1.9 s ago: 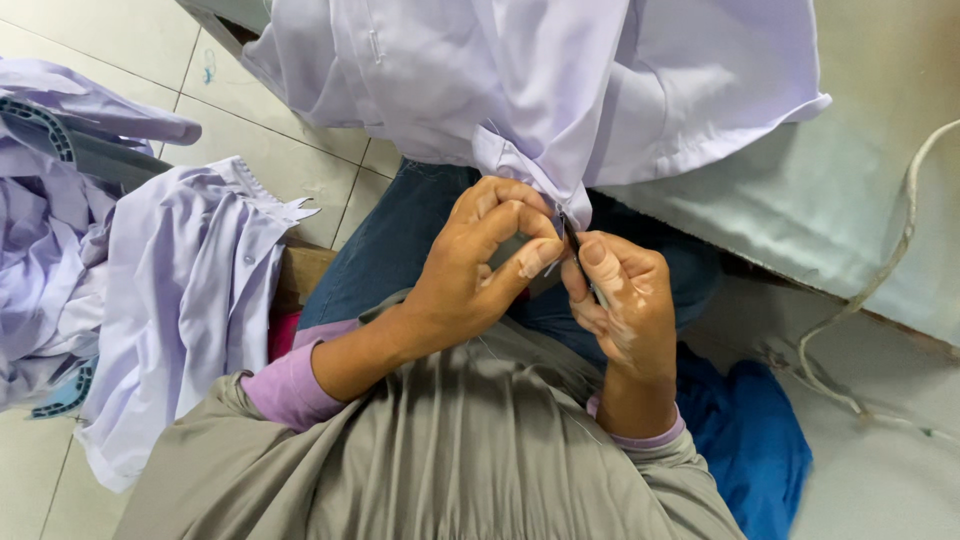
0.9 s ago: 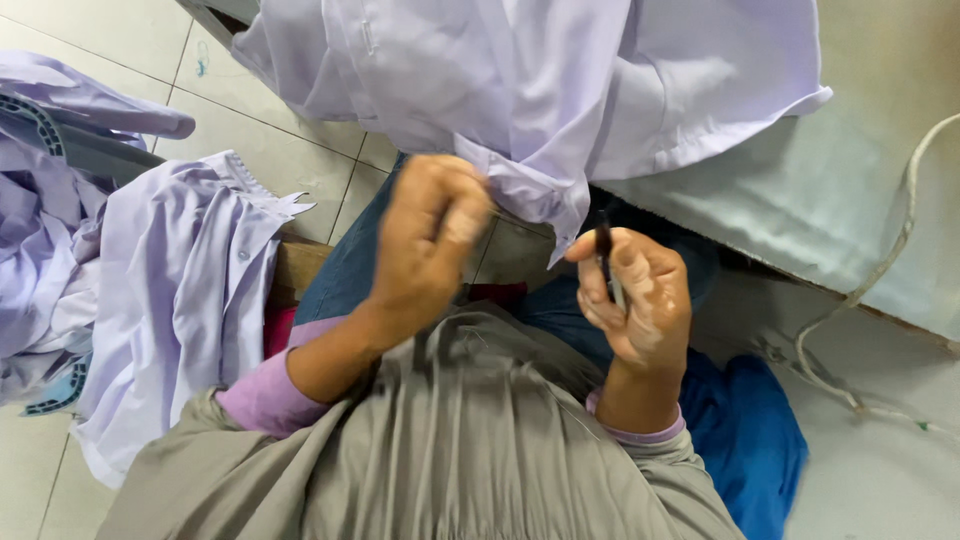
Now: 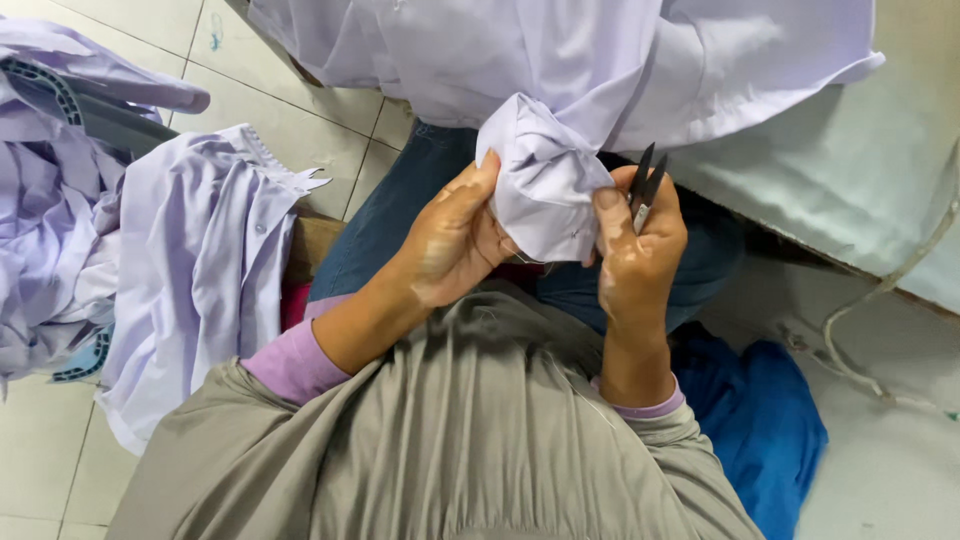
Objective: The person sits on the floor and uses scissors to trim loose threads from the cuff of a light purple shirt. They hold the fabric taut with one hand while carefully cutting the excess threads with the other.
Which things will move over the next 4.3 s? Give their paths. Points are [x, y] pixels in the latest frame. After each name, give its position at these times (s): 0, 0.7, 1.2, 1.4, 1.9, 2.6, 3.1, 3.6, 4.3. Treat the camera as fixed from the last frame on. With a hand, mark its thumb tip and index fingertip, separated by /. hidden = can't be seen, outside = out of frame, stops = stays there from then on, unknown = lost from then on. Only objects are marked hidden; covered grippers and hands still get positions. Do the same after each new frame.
light purple long-sleeved shirt: [578, 75] [587, 75] [577, 70] [582, 69] [580, 63] [579, 50] [572, 46] [573, 45] [567, 30]
small black thread scissors: [643, 192] [634, 258] [656, 261] [653, 259] [671, 229] [641, 200] [657, 242] [644, 222] [634, 192]
left hand: [494, 166]/[525, 161] [550, 202]/[569, 188] [530, 205]/[543, 193] [539, 209]/[549, 195] [516, 164]/[513, 134] [558, 210]/[561, 192] [526, 164]/[537, 146] [519, 154]/[516, 130] [589, 179]/[592, 159]
right hand: [603, 189]/[606, 184] [607, 253]/[605, 222] [648, 244]/[608, 270] [685, 238]/[653, 218] [630, 213]/[637, 210] [591, 181]/[603, 170] [597, 241]/[593, 253] [582, 213]/[603, 186] [582, 185]/[578, 187]

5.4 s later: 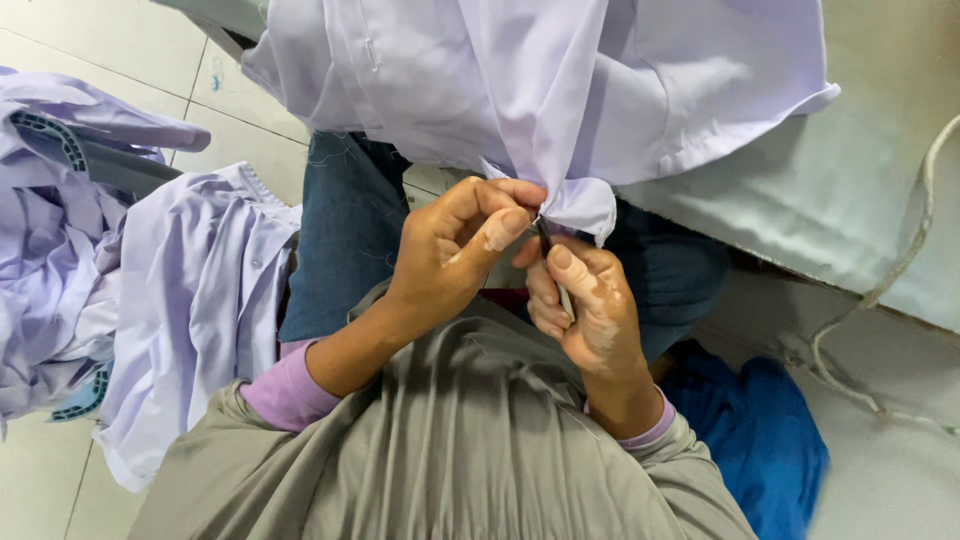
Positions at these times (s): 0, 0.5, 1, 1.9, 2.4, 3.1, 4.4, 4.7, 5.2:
light purple long-sleeved shirt: [537, 87] [538, 90] [542, 90] [544, 88] [537, 111] [529, 132] stops
small black thread scissors: [549, 252] [549, 254] [609, 260] [612, 242] [596, 238] [606, 269] [606, 284] [605, 265] [617, 265]
left hand: [524, 215]/[527, 224] [527, 215]/[529, 224] [473, 236]/[445, 280] [462, 188]/[479, 205] [529, 287]/[524, 278] [513, 259]/[516, 263] [525, 269]/[526, 261] [555, 262]/[548, 237] [546, 266]/[540, 287]
right hand: [555, 249]/[521, 255] [555, 249]/[522, 260] [619, 252]/[573, 249] [581, 220]/[592, 221] [554, 249]/[548, 254] [568, 261]/[559, 260] [568, 278]/[569, 272] [574, 255]/[564, 266] [574, 260]/[575, 252]

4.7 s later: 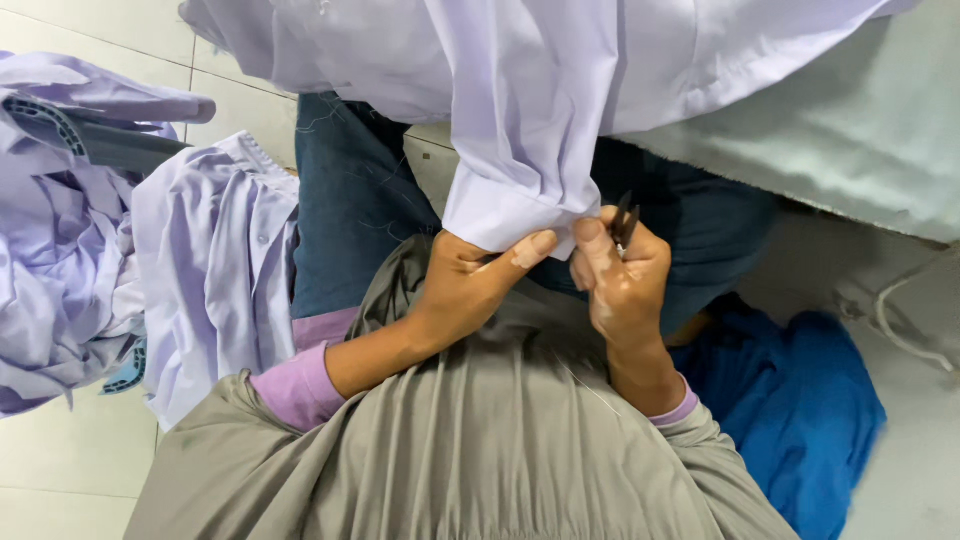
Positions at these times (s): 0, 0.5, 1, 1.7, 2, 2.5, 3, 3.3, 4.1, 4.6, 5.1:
light purple long-sleeved shirt: [533, 72] [527, 73] [523, 66] [526, 63] [519, 53] [526, 16] outside outside outside outside outside
small black thread scissors: [621, 228] [636, 227] [611, 264] [610, 253] [606, 239] [601, 217] [804, 8] [585, 61] hidden hidden hidden
left hand: [558, 232]/[549, 203] [546, 238]/[541, 260] [556, 257]/[498, 158] [511, 225]/[468, 137] [487, 190]/[515, 200] [537, 276]/[527, 282] [283, 38]/[162, 9] [524, 191]/[508, 186] unknown
right hand: [585, 218]/[575, 231] [585, 224]/[587, 213] [560, 253]/[565, 263] [555, 224]/[566, 213] [561, 283]/[553, 311] [552, 222]/[565, 242] outside/[694, 3] [560, 97]/[549, 25] outside outside outside

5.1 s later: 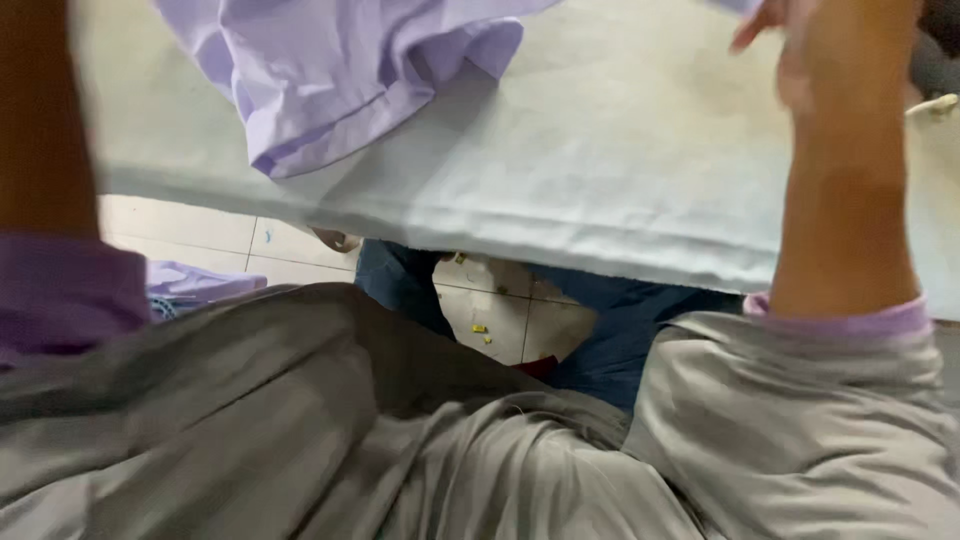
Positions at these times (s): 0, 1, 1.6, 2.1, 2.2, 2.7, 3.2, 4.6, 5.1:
light purple long-sleeved shirt: [345, 67] [412, 171] [407, 185] [421, 193] [422, 196] [431, 166] [458, 173] stops
small black thread scissors: hidden [497, 332] [500, 293] [503, 257] [502, 253] [497, 264] [528, 278] [511, 364] [492, 284]
left hand: [419, 31]/outside [391, 276]/[408, 247] [385, 284]/[382, 266] [441, 332]/[425, 327] [445, 309]/[440, 298] [426, 265]/[437, 250] [468, 285]/[464, 260] [449, 288]/[457, 263] [443, 288]/[460, 262]
right hand: outside/[750, 19] [493, 330]/[495, 333] [471, 297]/[467, 307] [466, 269]/[481, 279] [467, 269]/[480, 281] [463, 277]/[464, 277] [490, 269]/[493, 270] [466, 374]/[466, 359] [494, 294]/[484, 262]

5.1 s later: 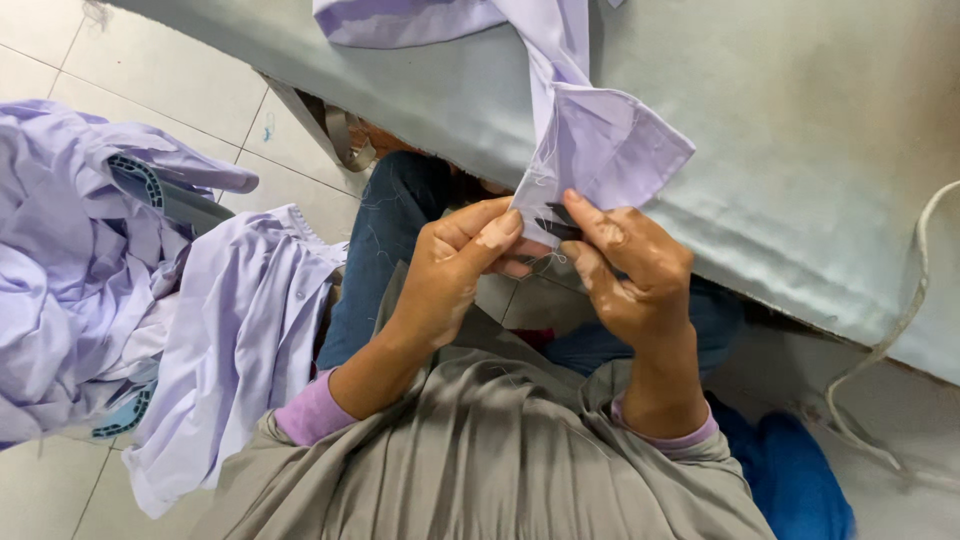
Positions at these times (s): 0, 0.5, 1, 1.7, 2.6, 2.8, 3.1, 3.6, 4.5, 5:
small black thread scissors: [567, 225] [554, 219] [576, 251] [564, 230] [581, 244] [628, 277] [588, 252] [558, 220] [539, 227] [594, 241]
left hand: [517, 215]/[533, 193] [525, 230]/[538, 203] [528, 230]/[539, 196] [513, 227]/[527, 196] [521, 248]/[534, 217] [501, 229]/[510, 205] [517, 243]/[523, 215] [500, 219]/[501, 196] [515, 245]/[519, 219] [516, 241]/[520, 215]
right hand: [563, 237]/[567, 198] [558, 232]/[554, 198] [543, 236]/[550, 234] [559, 238]/[558, 202] [542, 229]/[543, 218] [576, 261]/[575, 282] [537, 223]/[544, 206] [561, 230]/[555, 193] [556, 233]/[546, 199] [547, 236]/[544, 233]

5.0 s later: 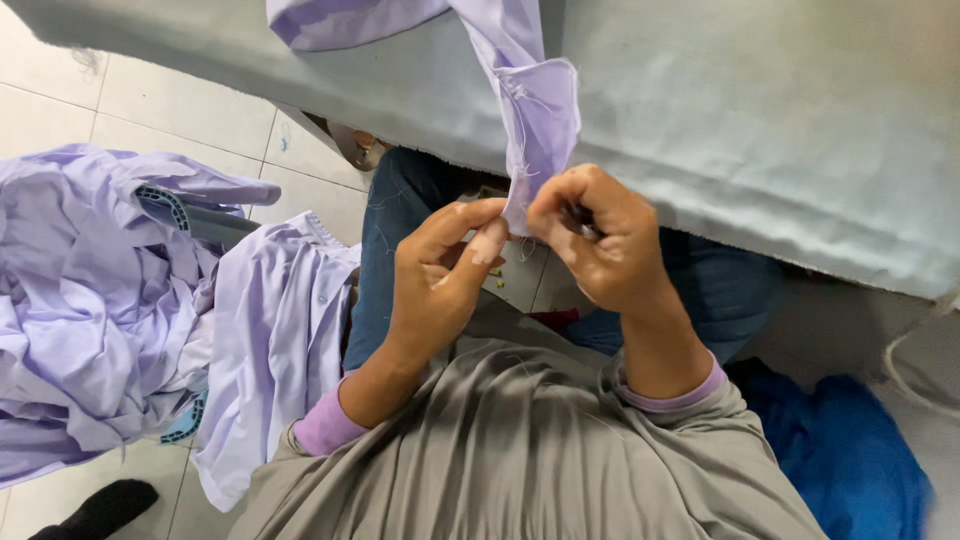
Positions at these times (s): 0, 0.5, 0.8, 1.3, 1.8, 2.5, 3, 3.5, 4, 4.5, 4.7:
light purple long-sleeved shirt: [518, 72] [514, 73] [509, 72] [522, 74] [518, 73] [506, 74] [505, 73] [497, 42] [442, 38] [462, 17] [458, 15]
small black thread scissors: [582, 222] [561, 185] [563, 216] [584, 162] [539, 187] [565, 197] [624, 217] [565, 116] [540, 91] [502, 174] [493, 158]
left hand: [501, 230]/[504, 203] [503, 214]/[495, 173] [504, 211]/[493, 167] [493, 197]/[494, 162] [480, 192]/[491, 164] [482, 204]/[486, 170] [468, 197]/[477, 169] [493, 176]/[483, 110] [430, 81]/[431, 81] [436, 105]/[444, 125] [436, 111]/[442, 127]
right hand: [532, 222]/[529, 220] [525, 169]/[517, 173] [507, 206]/[500, 198] [516, 170]/[512, 167] [527, 195]/[543, 171] [511, 220]/[534, 165] [540, 207]/[560, 249] [520, 116]/[523, 135] [539, 109]/[519, 119] [512, 169]/[482, 197] [508, 144]/[471, 181]

